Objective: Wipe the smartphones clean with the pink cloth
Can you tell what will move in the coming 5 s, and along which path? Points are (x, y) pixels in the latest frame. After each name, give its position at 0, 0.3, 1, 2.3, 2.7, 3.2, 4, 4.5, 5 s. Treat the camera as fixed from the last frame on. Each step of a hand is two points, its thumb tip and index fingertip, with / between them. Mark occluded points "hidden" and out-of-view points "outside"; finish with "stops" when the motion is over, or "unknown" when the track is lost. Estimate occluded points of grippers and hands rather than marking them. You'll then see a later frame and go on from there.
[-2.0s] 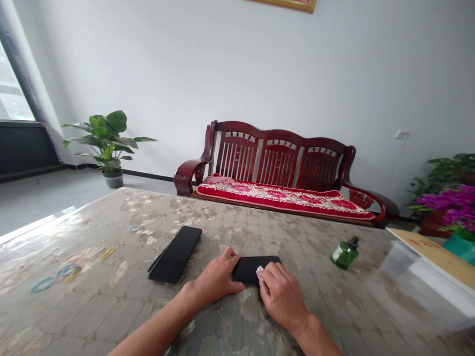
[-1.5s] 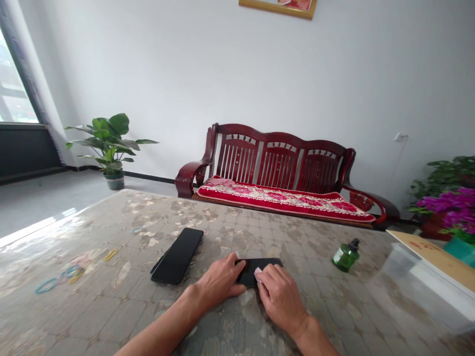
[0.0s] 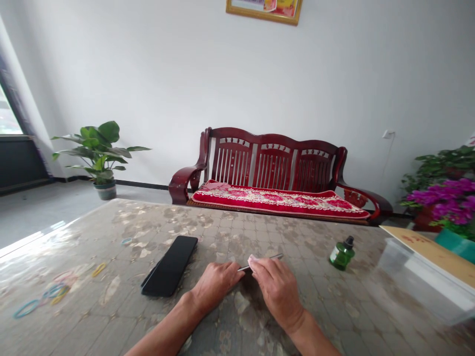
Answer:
rose-gold smartphone: (254, 264) (254, 263) (254, 263) (266, 252) (265, 253) (263, 255) (256, 256) (259, 266) (257, 267)
small pink cloth: (252, 261) (273, 251) (281, 252) (283, 249) (282, 253) (283, 245) (275, 246) (277, 249) (268, 256)
left hand: (240, 272)/(234, 278) (239, 268)/(233, 276) (236, 263)/(238, 264) (262, 255)/(259, 259) (261, 251)/(257, 261) (259, 255)/(257, 259) (256, 252)/(255, 250) (254, 251)/(259, 243) (255, 246)/(257, 249)
right hand: (257, 271)/(249, 261) (276, 258)/(270, 251) (285, 251)/(280, 249) (285, 248)/(278, 245) (286, 249)/(279, 247) (288, 249)/(282, 243) (279, 251)/(272, 245) (278, 250)/(272, 245) (271, 257)/(264, 254)

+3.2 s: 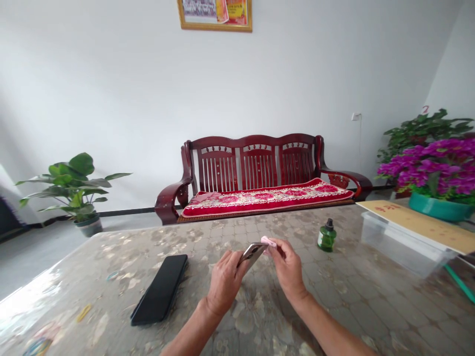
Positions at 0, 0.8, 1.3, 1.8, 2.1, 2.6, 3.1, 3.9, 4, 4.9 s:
rose-gold smartphone: (250, 256) (241, 259) (246, 267) (244, 269) (240, 265) (233, 267) (237, 286) (245, 292) (245, 290) (249, 290)
small pink cloth: (267, 242) (258, 245) (260, 247) (254, 255) (253, 256) (260, 259) (256, 264) (244, 255) (240, 254) (249, 250)
left hand: (245, 257)/(246, 261) (240, 256)/(241, 253) (239, 255)/(243, 245) (239, 250)/(242, 252) (232, 254)/(234, 254) (217, 261)/(215, 256) (221, 279)/(219, 272) (241, 331)/(243, 294) (242, 330)/(243, 297) (250, 337)/(248, 306)
right hand: (271, 244)/(267, 240) (262, 249)/(255, 245) (261, 248)/(255, 245) (256, 256)/(250, 255) (255, 258)/(248, 255) (260, 256)/(256, 258) (258, 260)/(256, 259) (244, 250)/(243, 250) (240, 251)/(239, 250) (252, 247)/(251, 246)

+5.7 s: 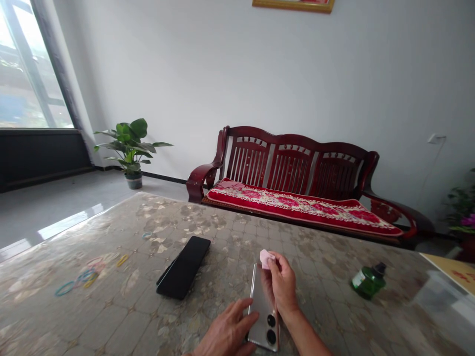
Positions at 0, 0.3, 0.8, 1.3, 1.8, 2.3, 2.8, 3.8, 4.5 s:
rose-gold smartphone: (263, 305) (264, 305) (267, 298) (267, 299) (267, 297) (266, 295) (267, 286) stops
small pink cloth: (266, 258) (269, 259) (260, 265) (259, 260) (257, 265) (261, 265) (269, 270) (270, 267) (268, 270)
left hand: (246, 347)/(260, 320) (250, 344)/(261, 322) (255, 344)/(265, 321) (257, 341)/(265, 323) (257, 332)/(266, 320) (257, 335)/(259, 314) (257, 325)/(261, 300) (259, 321)/(262, 298) (259, 320)/(261, 300)
right hand: (270, 258)/(267, 254) (274, 258)/(271, 254) (264, 266)/(257, 269) (264, 263)/(256, 270) (261, 269)/(254, 273) (265, 268)/(259, 273) (273, 274)/(266, 276) stops

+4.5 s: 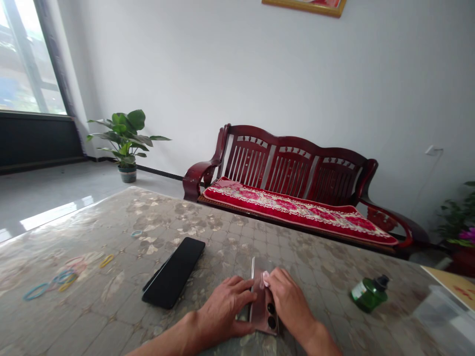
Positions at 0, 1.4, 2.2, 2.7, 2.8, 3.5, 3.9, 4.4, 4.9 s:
small pink cloth: (266, 278) (256, 257) (265, 274) (268, 275) (268, 276) (261, 263) (258, 280) (256, 277) (259, 274)
right hand: (269, 281)/(263, 286) (261, 259)/(255, 267) (270, 276)/(264, 283) (271, 279)/(267, 287) (271, 279)/(266, 286) (266, 266)/(260, 274) (264, 283)/(257, 291) (262, 280)/(255, 288) (265, 276)/(259, 285)

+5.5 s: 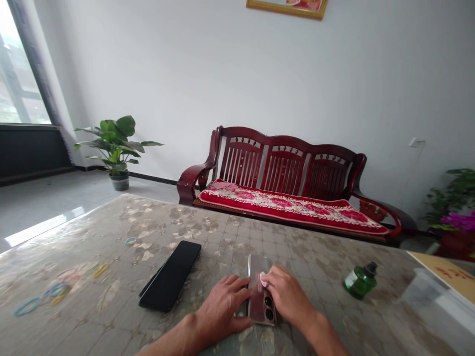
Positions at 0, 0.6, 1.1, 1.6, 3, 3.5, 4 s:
small pink cloth: (263, 279) (274, 268) (279, 264) (281, 263) (262, 273) (259, 275) (260, 267)
left hand: (251, 324)/(256, 300) (239, 301)/(255, 295) (257, 278)/(271, 277) (241, 292)/(250, 268) (254, 331)/(260, 317) (255, 334)/(259, 319) (253, 331)/(257, 320)
right hand: (269, 279)/(261, 288) (279, 271)/(272, 267) (284, 268)/(278, 262) (285, 266)/(279, 261) (267, 276)/(259, 279) (264, 279)/(258, 285) (266, 271)/(259, 277)

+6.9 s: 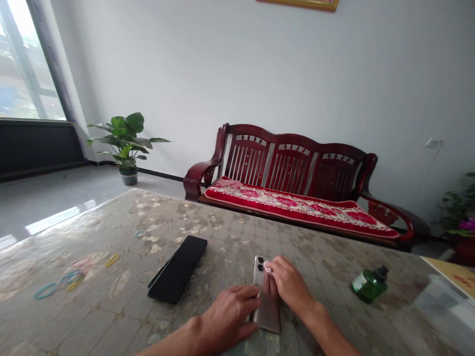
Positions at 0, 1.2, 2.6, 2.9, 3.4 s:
small pink cloth: (267, 266) (268, 263) (270, 256) stops
left hand: (258, 326)/(266, 313) (256, 322)/(267, 308) (268, 334)/(265, 293) (264, 331)/(264, 293) (252, 314)/(269, 295)
right hand: (272, 268)/(264, 271) (272, 268)/(266, 272) (274, 256)/(268, 254) stops

